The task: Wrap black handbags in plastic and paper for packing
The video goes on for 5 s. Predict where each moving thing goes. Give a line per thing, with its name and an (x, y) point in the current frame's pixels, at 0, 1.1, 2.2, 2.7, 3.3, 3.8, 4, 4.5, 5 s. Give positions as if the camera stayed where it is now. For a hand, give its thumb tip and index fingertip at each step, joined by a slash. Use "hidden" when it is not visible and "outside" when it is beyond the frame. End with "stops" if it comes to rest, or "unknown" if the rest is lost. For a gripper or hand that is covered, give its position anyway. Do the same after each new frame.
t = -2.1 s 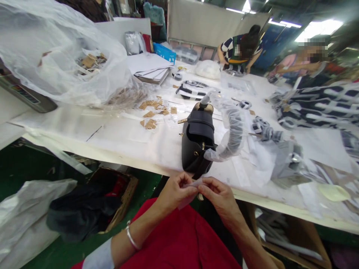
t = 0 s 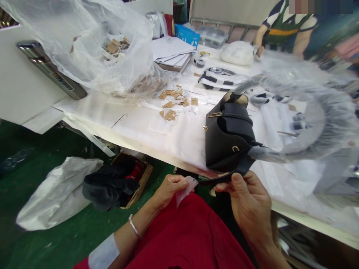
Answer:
black handbag: (229, 136) (228, 135) (228, 135) (226, 135) (229, 132) stops
narrow clear plastic sleeve: (186, 190) (190, 191) (193, 195) (194, 192) (218, 185) (226, 178) (224, 177) (235, 174) (237, 199)
left hand: (189, 182)/(189, 190) (192, 184)/(190, 193) (195, 190)/(194, 198) (198, 186)/(198, 190) (216, 171)/(217, 175) (231, 163)/(225, 161) (224, 170)/(220, 172) (223, 183)/(237, 166) (232, 197)/(243, 164)
right hand: (234, 174)/(232, 176) (227, 174)/(227, 175) (227, 174)/(227, 175) (223, 175)/(224, 176) (235, 174)/(228, 170) (241, 165)/(232, 167) (237, 164)/(232, 170) (242, 167)/(235, 174) (233, 163)/(236, 174)

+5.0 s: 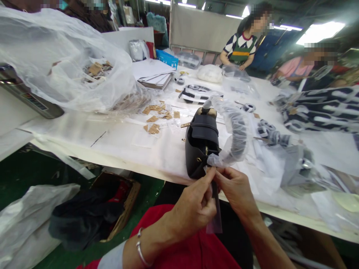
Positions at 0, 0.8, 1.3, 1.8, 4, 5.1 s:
narrow clear plastic sleeve: (214, 203) (205, 197) (210, 172) (207, 193) (204, 189) (203, 199)
left hand: (210, 202)/(215, 169) (207, 178)/(211, 166) (212, 185)/(216, 176) (194, 177)/(197, 186) (216, 176)/(208, 179) (214, 179)/(214, 188)

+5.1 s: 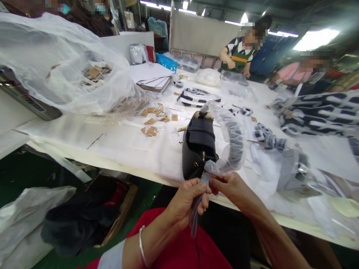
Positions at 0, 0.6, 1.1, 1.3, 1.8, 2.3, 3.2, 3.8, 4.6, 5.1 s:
black handbag: (199, 144) (199, 145) (198, 146) (197, 146) (196, 146) (198, 148) (199, 148) (199, 150) stops
narrow clear plastic sleeve: (197, 203) (200, 205) (202, 186) (198, 190) (191, 213) (188, 214) (203, 192) (201, 200) stops
left hand: (208, 183)/(209, 192) (210, 185)/(209, 194) (208, 184)/(205, 194) (207, 183)/(206, 194) (207, 182)/(207, 193) (207, 190)/(208, 198) (209, 193)/(208, 202) (194, 218)/(204, 209) unknown
right hand: (206, 179)/(210, 189) (211, 181)/(210, 193) (213, 187)/(207, 177) (215, 185)/(200, 176) (206, 181)/(202, 184) (224, 189)/(205, 183) (203, 178)/(204, 188) (205, 177)/(204, 183) (207, 178)/(205, 183) (207, 177)/(205, 186)

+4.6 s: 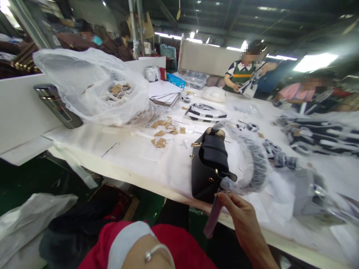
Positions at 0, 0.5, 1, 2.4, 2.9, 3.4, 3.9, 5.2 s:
black handbag: (209, 164) (210, 165) (207, 165) (196, 163) (196, 167) (197, 171) (197, 172) (200, 170)
narrow clear plastic sleeve: (214, 217) (210, 215) (212, 199) hidden (243, 190) stops
right hand: (218, 193)/(215, 198) (217, 192)/(215, 202) (230, 195)/(228, 202) (202, 177)/(205, 161) (200, 191)/(202, 166) (202, 160)/(198, 161) (203, 162)/(200, 167) (203, 197)/(198, 176)

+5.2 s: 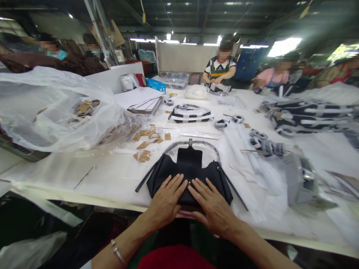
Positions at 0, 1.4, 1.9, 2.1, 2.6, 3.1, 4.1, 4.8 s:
black handbag: (189, 179) (188, 179) (185, 180) (185, 179) (188, 175) (187, 175) (193, 175) (191, 172)
long white paper strip: hidden hidden hidden hidden (246, 157) (240, 142) (185, 201) (207, 195)
left hand: (180, 202)/(187, 183) (193, 195)/(198, 182) (194, 199)/(198, 183) (193, 202)/(198, 181) (194, 193)/(200, 175) (193, 193)/(200, 175) (195, 204)/(204, 179) (191, 189)/(200, 178)
right hand: (196, 210)/(187, 187) (216, 223)/(208, 205) (243, 164)/(240, 159) (237, 157)/(240, 151) (256, 157)/(255, 156) (240, 139)/(238, 141) (223, 206)/(218, 198) (227, 198)/(231, 191)

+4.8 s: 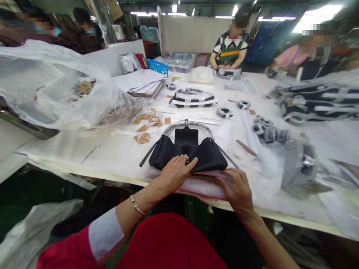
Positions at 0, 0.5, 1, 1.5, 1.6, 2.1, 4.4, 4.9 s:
black handbag: (187, 153) (184, 153) (183, 152) (185, 151) (184, 151) (179, 150) (188, 148) (186, 151)
long white paper strip: (201, 174) (198, 178) (199, 177) (193, 175) (194, 176) (191, 176) (196, 171) (194, 172)
left hand: (187, 169)/(196, 159) (186, 168)/(196, 160) (190, 172)/(197, 162) (189, 168)/(194, 162) (189, 170)/(195, 163) (193, 172)/(199, 159) (196, 172)/(199, 160) (191, 174)/(195, 164)
right hand: (220, 177)/(224, 172) (211, 168)/(204, 161) (212, 168)/(203, 161) (199, 174)/(197, 160) (199, 175)/(196, 162) (193, 173)/(198, 156) outside unknown

